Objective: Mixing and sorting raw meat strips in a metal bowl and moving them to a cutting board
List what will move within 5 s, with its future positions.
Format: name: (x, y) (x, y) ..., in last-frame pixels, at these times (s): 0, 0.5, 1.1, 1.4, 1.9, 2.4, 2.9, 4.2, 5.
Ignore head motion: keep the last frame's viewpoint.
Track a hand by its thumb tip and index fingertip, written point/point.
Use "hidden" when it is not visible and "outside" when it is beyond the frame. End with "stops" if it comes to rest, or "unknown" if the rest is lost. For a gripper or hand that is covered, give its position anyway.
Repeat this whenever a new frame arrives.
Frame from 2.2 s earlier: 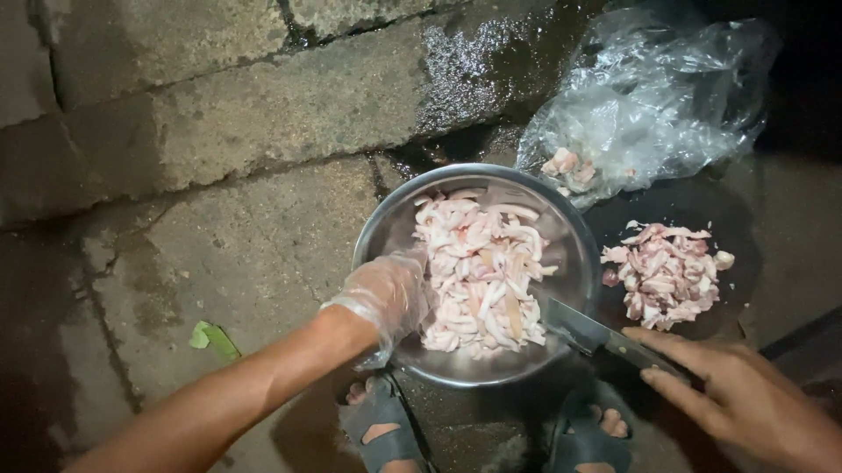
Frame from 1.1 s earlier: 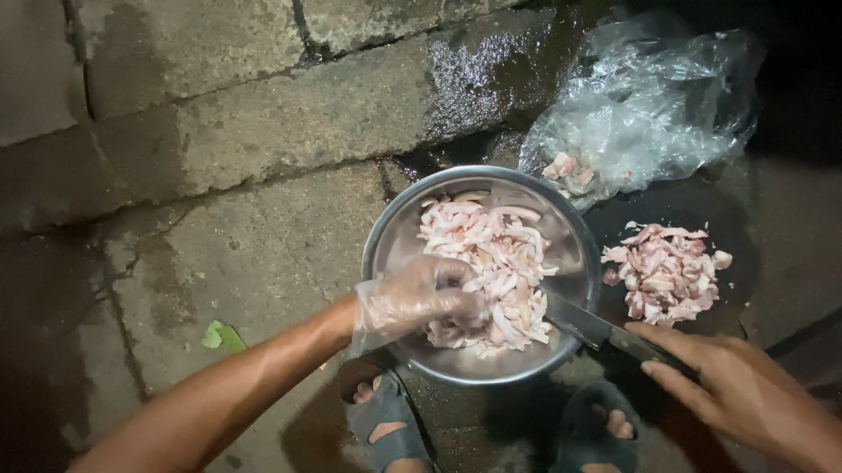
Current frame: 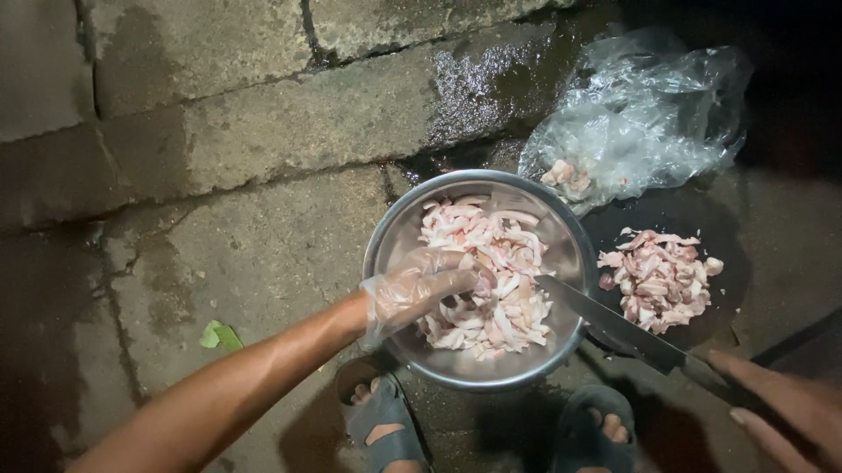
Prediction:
kitchen knife: (651, 349) (631, 353) (633, 342) (620, 348) (624, 335) (642, 326) (642, 327) (657, 385) (637, 325)
small pink piece of raw meat: (482, 284) (480, 271) (479, 262) (475, 268) (481, 271) (476, 270) (484, 259) hidden hidden
left hand: (475, 273)/(490, 286) (477, 272)/(463, 277) (468, 258)/(470, 270) (478, 270)/(474, 276) (472, 275)/(493, 248) (468, 279)/(486, 254) (479, 274)/(493, 249) (587, 345)/(620, 323) (605, 332)/(616, 324)
right hand: (735, 411)/(712, 354) (725, 419)/(698, 354) (725, 411)/(701, 346) (711, 407)/(682, 344) (708, 395)/(681, 336) (722, 389)/(702, 330) (723, 388)/(701, 327) (699, 442)/(680, 421) (658, 396)/(663, 366)

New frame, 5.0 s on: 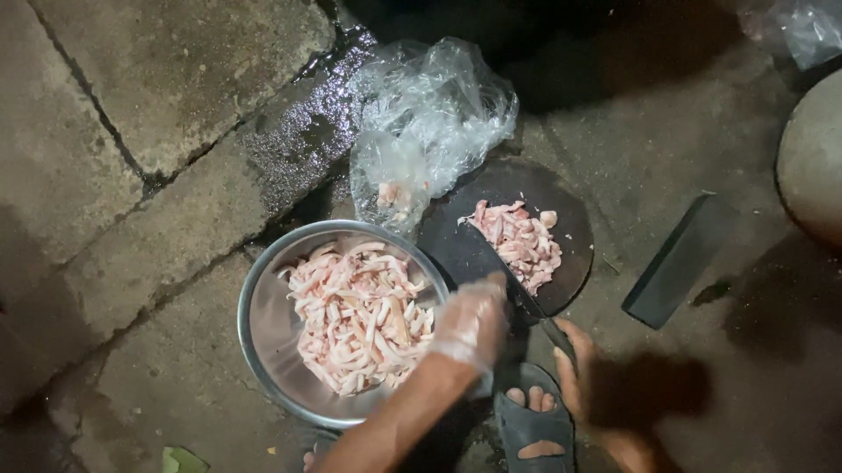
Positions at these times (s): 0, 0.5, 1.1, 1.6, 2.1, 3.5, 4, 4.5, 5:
kitchen knife: (522, 293) (523, 312) (527, 332) (535, 333) (526, 335) (525, 330) (523, 326) (516, 319) (496, 291)
left hand: (485, 315)/(494, 303) (434, 269)/(442, 265) (465, 296)/(477, 282) (475, 303)/(484, 290) (476, 310)/(489, 284) (462, 313)/(493, 284) (465, 315)/(494, 283) (477, 316)/(493, 287) (478, 317)/(491, 286)
right hand: (559, 353)/(559, 321) (546, 386)/(547, 338) (573, 423)/(569, 380) (578, 423)/(575, 384) (564, 419)/(555, 369) (566, 404)/(560, 361) (565, 402)/(558, 360) (561, 387)/(546, 348) (550, 385)/(521, 322)

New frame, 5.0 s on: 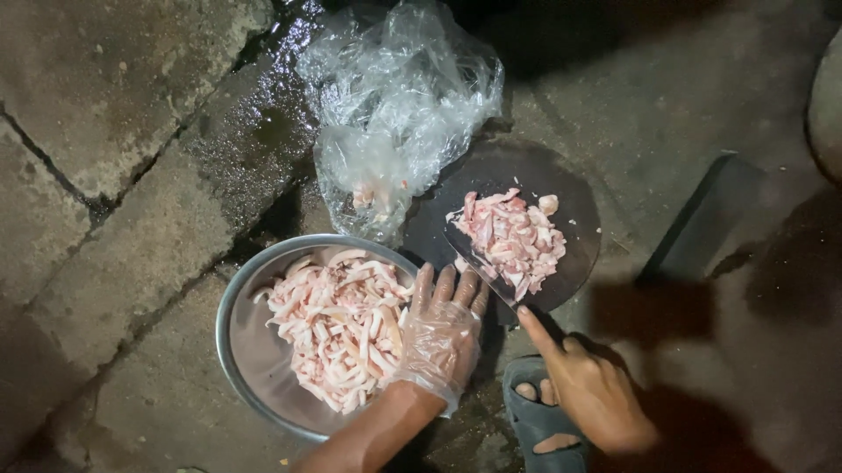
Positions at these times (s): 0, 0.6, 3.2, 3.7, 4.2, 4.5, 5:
kitchen knife: (495, 282) (526, 319) (524, 335) (498, 346) (441, 346) (425, 351) (454, 392)
heap of pale raw meat strips: (339, 326) (339, 326) (349, 325) (352, 324) (352, 319) (349, 320) (328, 345)
left hand: (478, 320)/(488, 283) (470, 305)/(478, 267) (291, 333)/(306, 351) (306, 400)/(261, 344) (304, 374)/(287, 329) (302, 368)/(317, 321) (246, 442)/(295, 351)
right hand: (560, 377)/(524, 315) (548, 440)/(563, 349) (549, 418)/(549, 375) (560, 389)/(559, 357) (478, 370)/(455, 331) (465, 372)/(436, 330) (510, 431)/(468, 371)

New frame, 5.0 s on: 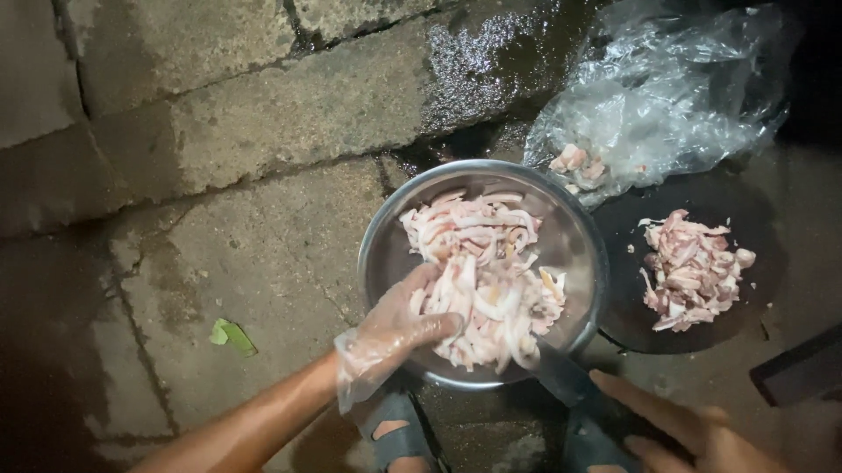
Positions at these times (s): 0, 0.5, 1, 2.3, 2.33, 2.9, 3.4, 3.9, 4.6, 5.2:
kitchen knife: (568, 381) (621, 339) (624, 328) (598, 349) (602, 350) (586, 342) (551, 370) (624, 305) (562, 349) (618, 315)
heap of pale raw meat strips: (483, 279) (485, 278) (476, 279) (464, 281) (465, 280) (476, 274) (478, 272) (479, 277) (487, 280) (479, 273)
left hand: (460, 325)/(460, 268) (437, 322)/(434, 258) (429, 327)/(412, 272) (462, 359)/(482, 267) (464, 362)/(479, 268) (407, 341)/(438, 313) (438, 352)/(488, 311) (429, 268)/(435, 247) (453, 234)/(469, 207) (432, 328)/(478, 288)
right hand: (626, 442)/(590, 369) (675, 449)/(649, 374) (693, 441)/(666, 365) (668, 384)/(618, 326) (673, 388)/(622, 327) (703, 422)/(638, 354) outside/(590, 365) (729, 400)/(666, 322) outside/(622, 367) (709, 435)/(668, 323)

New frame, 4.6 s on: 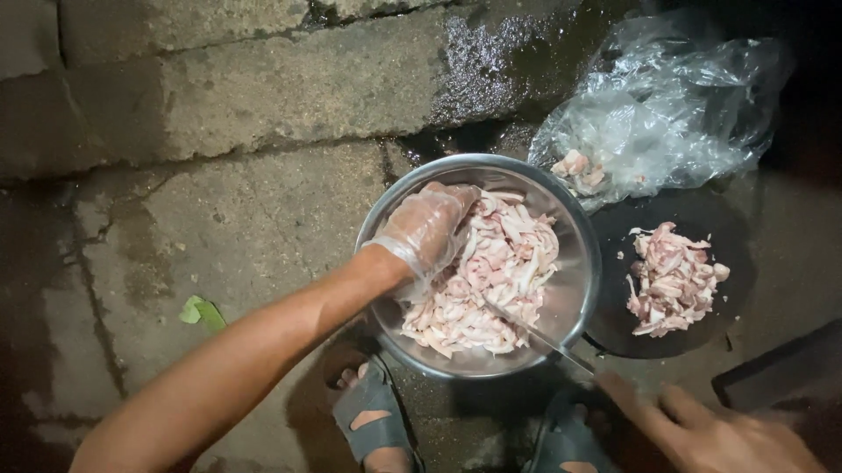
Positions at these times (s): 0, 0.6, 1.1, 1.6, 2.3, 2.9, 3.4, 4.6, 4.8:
kitchen knife: (553, 346) (608, 315) (601, 323) (554, 332) (607, 319) (590, 305) (604, 307) (591, 326) (577, 305)
left hand: (458, 224)/(475, 200) (430, 316)/(476, 280) (400, 300)/(411, 287) (473, 249)/(470, 264) (458, 241)/(478, 240) (474, 239)/(467, 250) (450, 246)/(462, 260) (450, 247)/(461, 231) (429, 254)/(433, 241)
right hand: outside/(609, 365) (686, 431)/(655, 326) (674, 397)/(644, 326) (627, 443)/(603, 339) (680, 390)/(647, 320) (644, 369)/(621, 307) (661, 367)/(634, 306) (646, 394)/(627, 341) (634, 363)/(612, 311)

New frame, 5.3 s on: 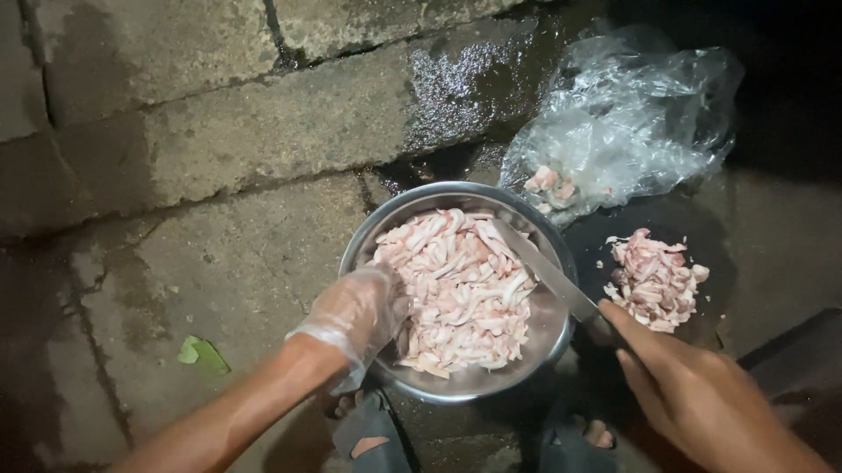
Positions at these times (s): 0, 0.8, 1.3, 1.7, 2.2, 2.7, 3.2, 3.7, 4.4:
kitchen knife: (572, 297) (540, 299) (556, 341) (568, 350) (559, 371) (569, 384) (585, 377) (603, 355) (567, 337)
heap of pale raw meat strips: (458, 289) (452, 286) (451, 278) (466, 293) (468, 289) (477, 292) (472, 313) (465, 305) (461, 304)
left hand: (377, 312)/(388, 286) (442, 282)/(418, 244) (454, 306)/(445, 241) (425, 344)/(444, 303) (462, 361)/(436, 312) (461, 336)/(445, 332) (483, 275)/(484, 287) (451, 268)/(464, 267) (448, 257)/(453, 270)
right hand: (620, 366)/(603, 299) (588, 330)/(557, 291) (624, 384)/(584, 332) (661, 429)/(612, 356) (647, 472)/(608, 391) outside/(628, 422) outside/(647, 405) (687, 442)/(656, 377) (637, 417)/(604, 354)

